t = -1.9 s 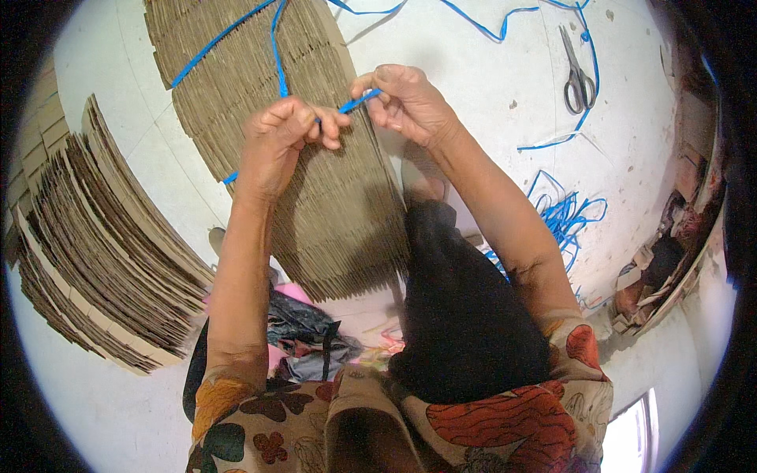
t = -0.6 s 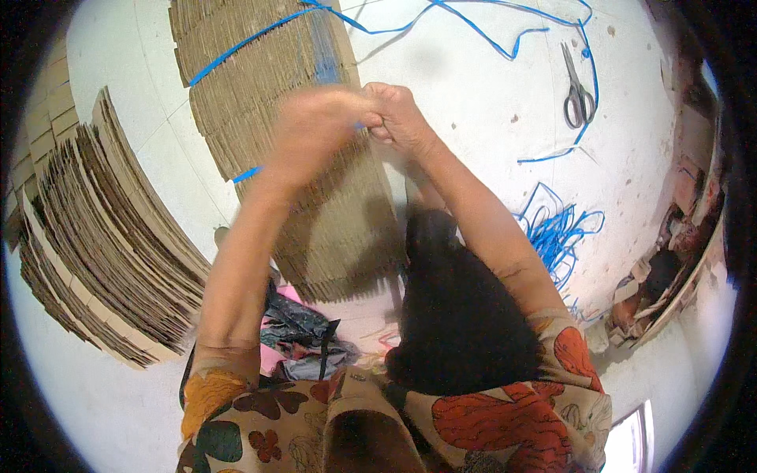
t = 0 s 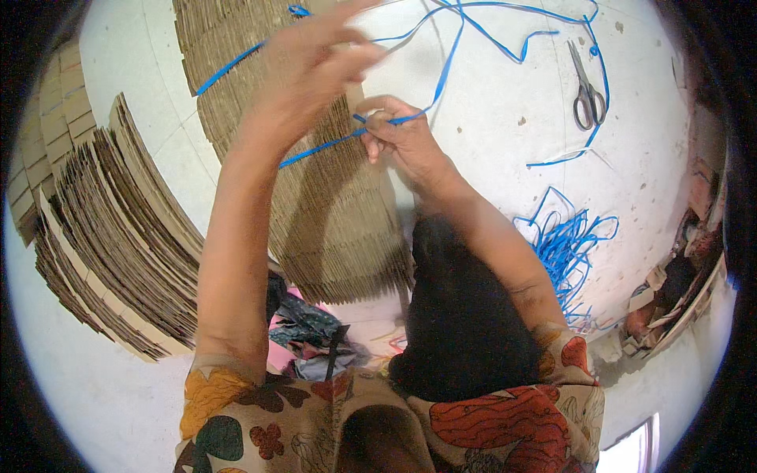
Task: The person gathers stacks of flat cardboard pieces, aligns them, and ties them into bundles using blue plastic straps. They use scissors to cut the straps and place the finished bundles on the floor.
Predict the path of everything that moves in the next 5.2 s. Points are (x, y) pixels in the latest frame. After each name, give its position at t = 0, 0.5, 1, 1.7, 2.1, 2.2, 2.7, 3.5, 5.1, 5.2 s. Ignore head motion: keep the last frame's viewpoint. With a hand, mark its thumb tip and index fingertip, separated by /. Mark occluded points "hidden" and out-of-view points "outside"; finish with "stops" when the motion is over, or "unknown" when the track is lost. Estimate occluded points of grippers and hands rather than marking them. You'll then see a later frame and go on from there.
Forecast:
black-handled scissors: (587, 95) (587, 95) (587, 95) (587, 95) (587, 91) (583, 87) (523, 150) (401, 157) (421, 90) (424, 92)
blue plastic strap: (447, 65) (426, 55) (348, 44) (417, 63) (430, 66) (425, 64) (430, 65) (422, 48) (489, 31) (497, 38)
left hand: (377, 65)/(383, 27) (348, 137)/(355, 120) (341, 134)/(339, 131) (324, 150)/(318, 140) (365, 143)/(376, 114) (369, 140)/(379, 120) (383, 122)/(379, 119) (414, 82)/(401, 90) (466, 54)/(454, 49) (466, 57)/(457, 51)
right hand: (372, 121)/(365, 123) (368, 137)/(361, 130) (356, 130)/(366, 124) (406, 133)/(396, 130) (590, 117)/(593, 107) (587, 111)/(591, 99) (504, 170)/(501, 145) (396, 189)/(403, 152) (411, 87)/(427, 72) (423, 94)/(434, 78)

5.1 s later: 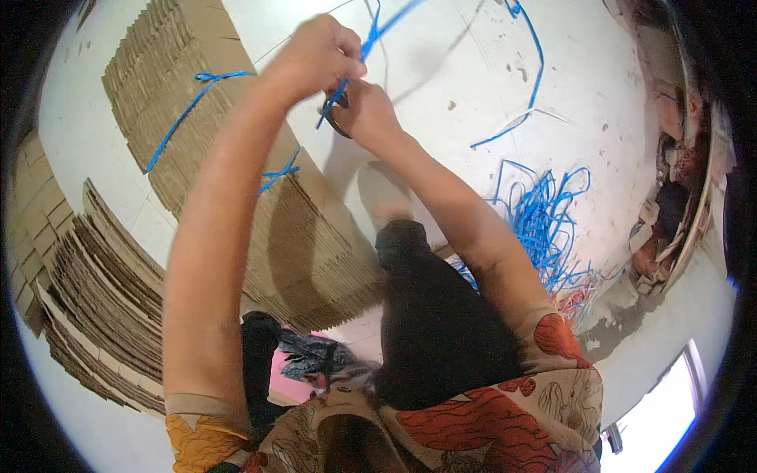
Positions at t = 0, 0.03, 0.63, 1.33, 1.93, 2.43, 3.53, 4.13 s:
black-handled scissors: (336, 111) (340, 111) (364, 108) (364, 108) hidden hidden hidden hidden
blue plastic strap: (381, 31) (392, 35) (315, 81) outside outside outside outside outside
short white plastic strap: (526, 114) (526, 114) (533, 112) (531, 443) outside outside outside outside
left hand: (359, 64)/(349, 63) (362, 67)/(353, 63) (265, 165)/(270, 104) outside outside outside outside outside
right hand: (327, 111)/(339, 91) (341, 114)/(348, 94) (510, 122)/(506, 115) (561, 301)/(549, 292) outside outside outside outside

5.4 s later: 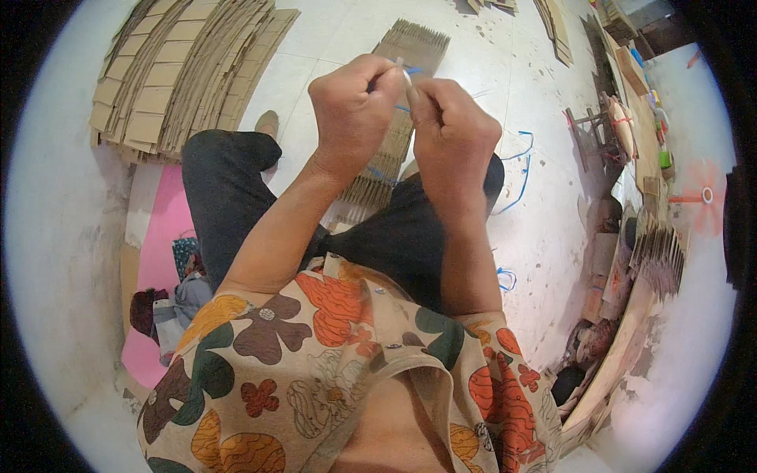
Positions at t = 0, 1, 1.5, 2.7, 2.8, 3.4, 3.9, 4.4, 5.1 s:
blue plastic strap: (376, 174) (370, 175) (373, 173) (357, 180) (372, 177) (456, 137) (456, 141) (461, 179) (461, 164)
blue plastic strap: (518, 154) (518, 154) (518, 154) (518, 154) (518, 154) (518, 154) (518, 154) (518, 154) (492, 144)
short white plastic strap: (406, 76) (408, 100) (419, 98) (402, 145) (396, 157) (525, 198) (504, 200) hidden hidden
left hand: (400, 74)/(396, 74) (390, 95)/(406, 89) (411, 100)/(416, 93) (354, 129)/(360, 124) (352, 144)/(362, 135) (377, 88)/(378, 85) (426, 117)/(424, 118) (435, 161)/(437, 163) (427, 143)/(434, 136)
right hand: (415, 93)/(422, 101) (419, 92)/(433, 111) (420, 93)/(437, 108) (434, 151)/(444, 169) (428, 170)/(443, 175) (534, 211)/(535, 215) (495, 254)/(493, 257) (482, 222)/(482, 221) (488, 216)/(488, 215)

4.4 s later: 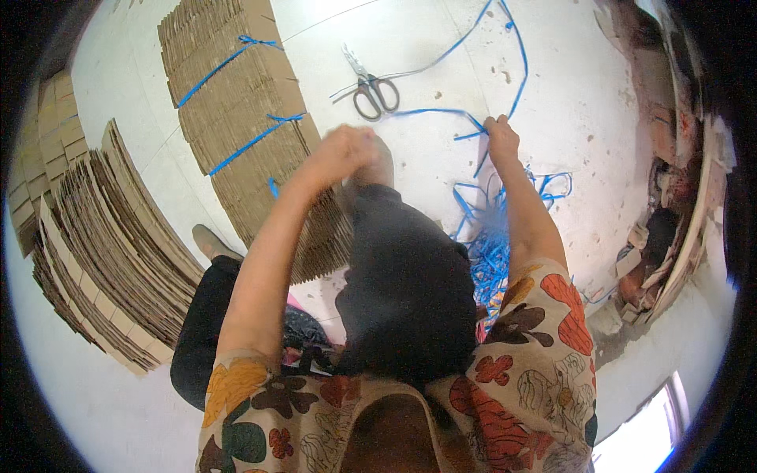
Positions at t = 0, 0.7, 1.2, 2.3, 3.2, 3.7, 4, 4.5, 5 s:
blue plastic strap: (426, 111) (413, 74) (418, 77) (364, 440) outside outside (214, 472) outside outside
blue plastic strap: (452, 50) (434, 62) (373, 29) (163, 412) (230, 435) (248, 435) (245, 441) (289, 428) (277, 426)
left hand: (369, 153)/(374, 147) (343, 107)/(344, 88) (306, 106)/(304, 92) (172, 445)/(161, 425) outside/(177, 465) outside/(190, 469) outside/(184, 466) outside outside
right hand: (492, 129)/(491, 126) (496, 126)/(494, 121) (485, 144)/(483, 141) (323, 415)/(290, 404) outside/(232, 468) outside/(245, 464) (251, 471)/outside outside outside

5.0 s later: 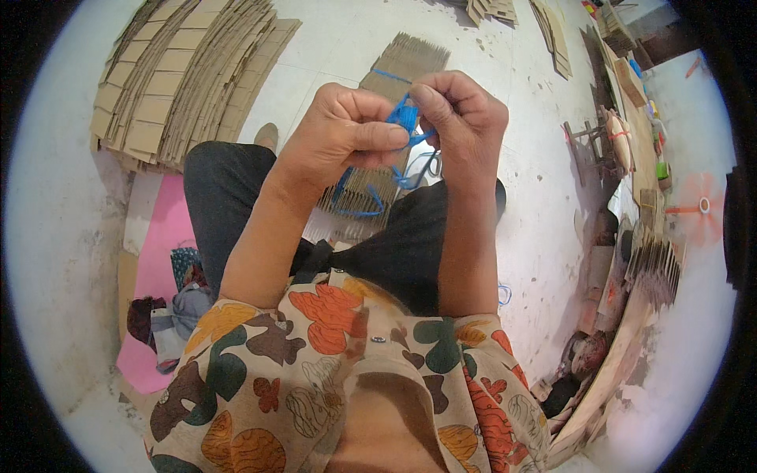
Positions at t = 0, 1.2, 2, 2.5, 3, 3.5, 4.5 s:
blue plastic strap: (412, 124) (405, 93) (397, 198) (397, 209) (409, 173) (413, 126) (332, 224)
blue plastic strap: (341, 189) (373, 79) (345, 181) (355, 190) (341, 191) (302, 172) (269, 199)
left hand: (405, 130)/(397, 133) (377, 92)/(382, 93) (368, 119)/(381, 116) (389, 127)/(390, 123) (381, 129)/(386, 133) (327, 138)/(346, 107) (267, 241)/(251, 241)
right hand: (420, 91)/(417, 99) (403, 94)/(409, 126) (396, 111)/(416, 136) (399, 117)/(419, 138) (398, 132)/(414, 152) (446, 123)/(464, 155) (349, 199)/(370, 218)

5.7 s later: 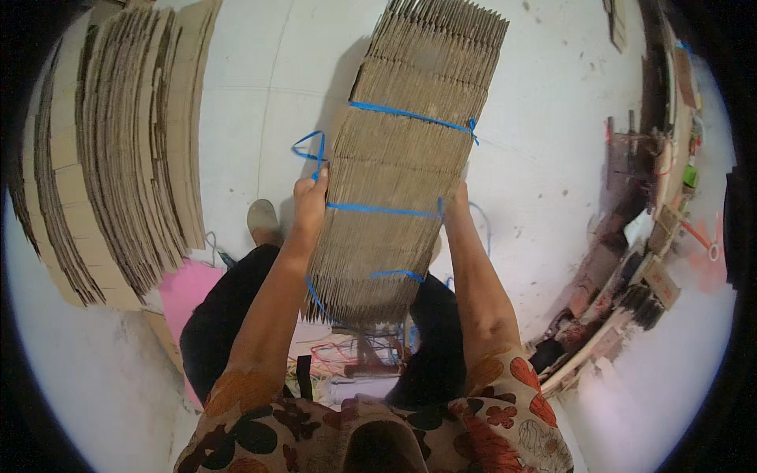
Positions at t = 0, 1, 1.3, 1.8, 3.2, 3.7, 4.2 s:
blue plastic strap: (396, 274) hidden hidden hidden hidden (144, 36) (122, 259)
blue plastic strap: (311, 148) hidden hidden hidden hidden outside (150, 272)

